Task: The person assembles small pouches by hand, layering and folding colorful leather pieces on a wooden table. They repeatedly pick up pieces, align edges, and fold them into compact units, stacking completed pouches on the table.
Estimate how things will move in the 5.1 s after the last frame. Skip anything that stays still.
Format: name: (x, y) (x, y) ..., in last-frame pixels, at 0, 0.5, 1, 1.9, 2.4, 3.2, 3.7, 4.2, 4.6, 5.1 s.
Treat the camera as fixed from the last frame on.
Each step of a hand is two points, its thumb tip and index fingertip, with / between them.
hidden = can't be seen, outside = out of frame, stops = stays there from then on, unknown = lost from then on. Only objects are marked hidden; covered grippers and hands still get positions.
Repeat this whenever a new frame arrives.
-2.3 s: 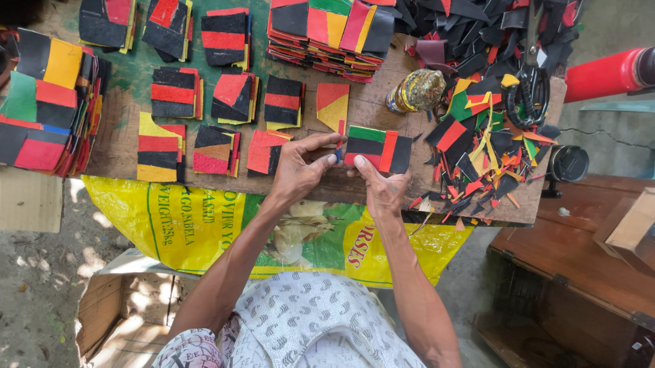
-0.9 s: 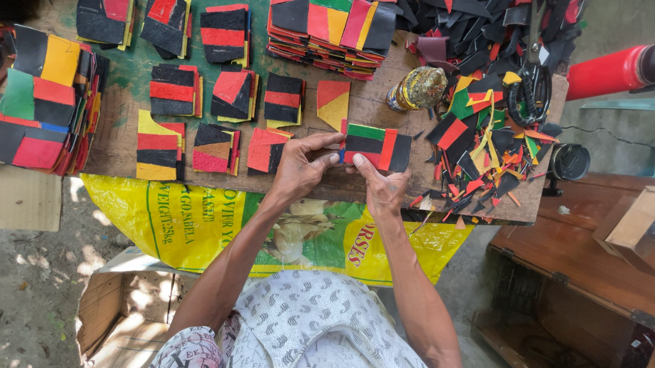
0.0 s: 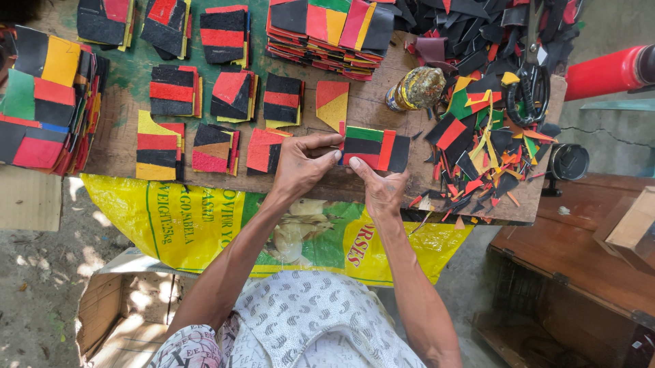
green, black and red striped leather panel: (376, 149) (375, 152) (368, 160) (366, 166) (363, 167) (359, 169) (361, 163) (370, 147) (377, 141) (382, 141)
thin red and blue leather strip: (341, 144) (340, 144) (345, 149) (344, 156) (342, 159) (339, 162) (343, 157) (336, 149) (341, 138) (346, 135)
left hand: (338, 154)/(341, 135) (340, 155)/(339, 137) (345, 164)/(346, 138) (343, 158)/(346, 138) (342, 147)/(333, 129) (339, 146)/(334, 132) (347, 151)/(341, 129) (334, 134)/(320, 125) (336, 148)/(327, 128) (341, 146)/(331, 132)
right hand: (355, 159)/(367, 145) (351, 161)/(362, 151) (369, 155)/(380, 126) (358, 160)/(362, 119) (356, 157)/(360, 120) (352, 156)/(355, 118) (358, 154)/(368, 106) (360, 164)/(366, 143) (354, 152)/(362, 139) (356, 150)/(364, 140)

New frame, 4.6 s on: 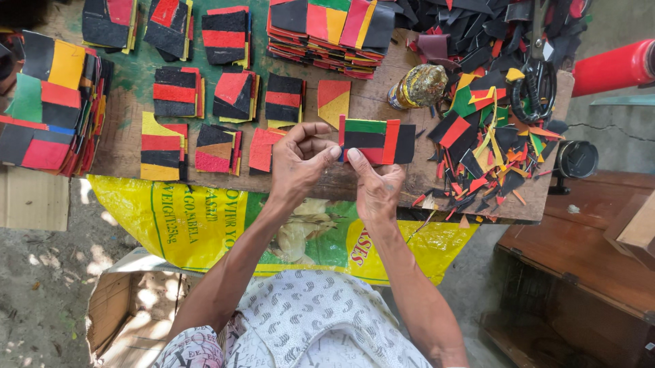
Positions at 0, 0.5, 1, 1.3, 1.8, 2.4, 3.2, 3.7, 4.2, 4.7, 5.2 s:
green, black and red striped leather panel: (378, 142) (383, 142) (385, 142) (407, 147) (401, 147) (400, 145) (392, 141) (392, 141) (389, 143) (387, 145) (375, 147)
thin red and blue leather strip: (342, 139) (347, 136) (350, 132) (376, 136) (372, 136) (367, 137) (356, 133) (356, 134) stops
yellow and orange-red leather piece: (334, 102) (334, 102) (334, 102) (334, 102) (343, 121) (331, 127) stops
left hand: (337, 150)/(328, 129) (342, 148)/(332, 133) (345, 149)/(333, 142) (344, 128)/(335, 111) (329, 124)/(339, 93) (326, 159)/(332, 126) (336, 148)/(335, 126) (338, 148)/(337, 127) (340, 147)/(333, 125) (344, 148)/(334, 127) (341, 146)/(332, 114)
right hand: (355, 153)/(363, 140) (357, 151)/(365, 141) (357, 151)/(367, 142) (379, 154)/(391, 145) (375, 155)/(387, 146) (375, 152)/(386, 142) (365, 149)/(375, 139) (365, 150)/(376, 139) (359, 154)/(370, 142) (355, 155)/(367, 142) (381, 154)/(414, 118)

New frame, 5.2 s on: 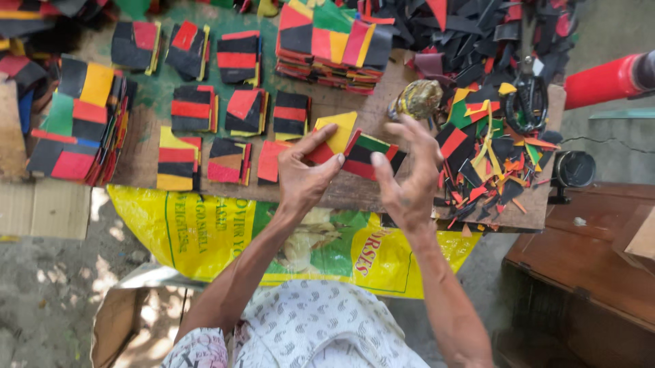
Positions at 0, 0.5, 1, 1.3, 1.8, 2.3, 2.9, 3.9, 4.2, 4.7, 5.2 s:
green, black and red striped leather panel: (372, 158) (363, 162) (361, 164) (362, 165) (361, 167) (358, 168) (356, 169) (356, 176) (355, 173) (355, 179) (350, 182)
thin red and blue leather strip: (350, 148) (344, 150) (341, 153) (342, 157) (341, 159) (338, 160) (337, 161) (338, 166) (338, 165) hidden hidden
yellow and orange-red leather piece: (332, 139) (324, 142) (323, 144) (323, 150) (322, 152) (320, 152) (318, 153) (325, 149) (327, 146) (334, 146) (329, 156)
left hand: (340, 158)/(331, 128) (330, 153)/(324, 128) (331, 155)/(325, 130) (331, 154)/(323, 131) (332, 155)/(324, 134) (329, 147)/(320, 132) (328, 148)/(320, 135) (333, 158)/(309, 132) (334, 156)/(310, 122) (333, 170)/(319, 145) (327, 183)/(323, 150)
right hand: (378, 164)/(408, 129) (347, 156)/(353, 111) (343, 157)/(349, 117) (346, 156)/(351, 117) (345, 158)/(349, 120) (344, 151)/(352, 115) (344, 151)/(353, 114) (343, 154)/(343, 155) (345, 149)/(347, 152) (336, 160)/(346, 128) (331, 173)/(343, 129)

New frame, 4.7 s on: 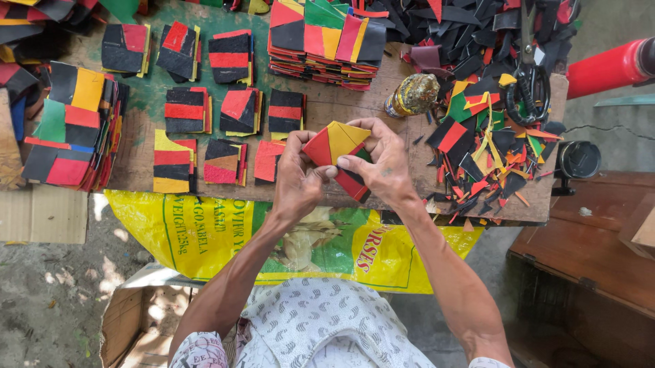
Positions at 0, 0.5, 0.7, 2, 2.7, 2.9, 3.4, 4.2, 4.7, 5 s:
green, black and red striped leather panel: (355, 178) (353, 180) (335, 179) (63, 97) stops
yellow and orange-red leather piece: (335, 144) (332, 155) (315, 161) (46, 154) stops
red and black leather piece: (270, 162) (270, 162) (270, 162) (270, 162) (270, 162) (263, 159) (312, 131) (291, 214) (293, 222) (358, 167)
left hand: (336, 169)/(321, 143) (329, 182)/(324, 149) (315, 171)/(308, 139) (128, 143)/(112, 132) (226, 170)/(227, 148) (224, 176)/(225, 156) (256, 185)/(262, 167) (261, 182)/(271, 164) (272, 154)/(274, 148) (277, 156)/(277, 143)
right hand: (338, 159)/(348, 126) (333, 172)/(345, 127) (324, 181)/(331, 140) (334, 165)/(337, 150) (266, 184)/(264, 149) (264, 180)/(261, 143) (323, 141)/(328, 127) (299, 220)/(289, 206) (304, 229)/(289, 215) (354, 174)/(354, 152)

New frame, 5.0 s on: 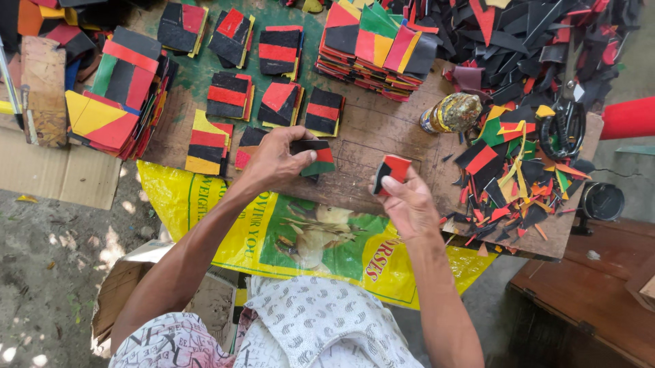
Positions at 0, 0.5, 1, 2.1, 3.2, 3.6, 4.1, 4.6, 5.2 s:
black, red and green leather piece: (313, 157) (350, 157) (354, 158) (359, 158) stops
left hand: (314, 154)/(315, 141) (353, 164)/(353, 148) (357, 171)/(356, 152) (358, 171)/(362, 153) (359, 171)/(362, 152) (359, 171)/(362, 152) (361, 172)/(362, 152) (370, 173)/(365, 154) (369, 170)/(367, 150)
right hand: (387, 181)/(389, 160) (385, 168)/(385, 158) (391, 167)/(387, 158) (383, 170)/(386, 159) (380, 174)/(386, 157) (379, 174)/(385, 157) (377, 177)/(386, 158) (379, 181)/(404, 156) (382, 181)/(390, 167)

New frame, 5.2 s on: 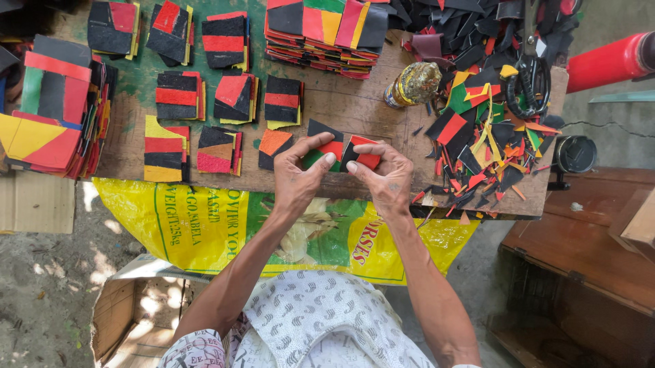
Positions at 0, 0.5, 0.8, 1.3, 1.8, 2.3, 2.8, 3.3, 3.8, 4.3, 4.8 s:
red and black leather piece: (361, 155) (360, 156) (360, 156) (357, 162) (358, 166) (357, 166) (358, 166) (357, 167) (355, 169) stops
black, red and green leather piece: (323, 146) (324, 148) (324, 147) (322, 151) (322, 154) (324, 154) (324, 155) stops
left hand: (335, 157)/(330, 135) (333, 160)/(330, 136) (333, 160)/(330, 137) (336, 161)/(331, 137) (334, 158)/(331, 136) (335, 159)/(333, 137) (336, 155)/(335, 139) (337, 156)/(332, 139) (337, 155)/(330, 140) (334, 152)/(330, 141) (331, 151)/(318, 130)
right hand: (350, 167)/(357, 151) (347, 166)/(354, 148) (347, 165)/(353, 147) (340, 174)/(348, 148) (348, 160)/(351, 146) (348, 161)/(350, 147) (348, 157)/(351, 144) stops

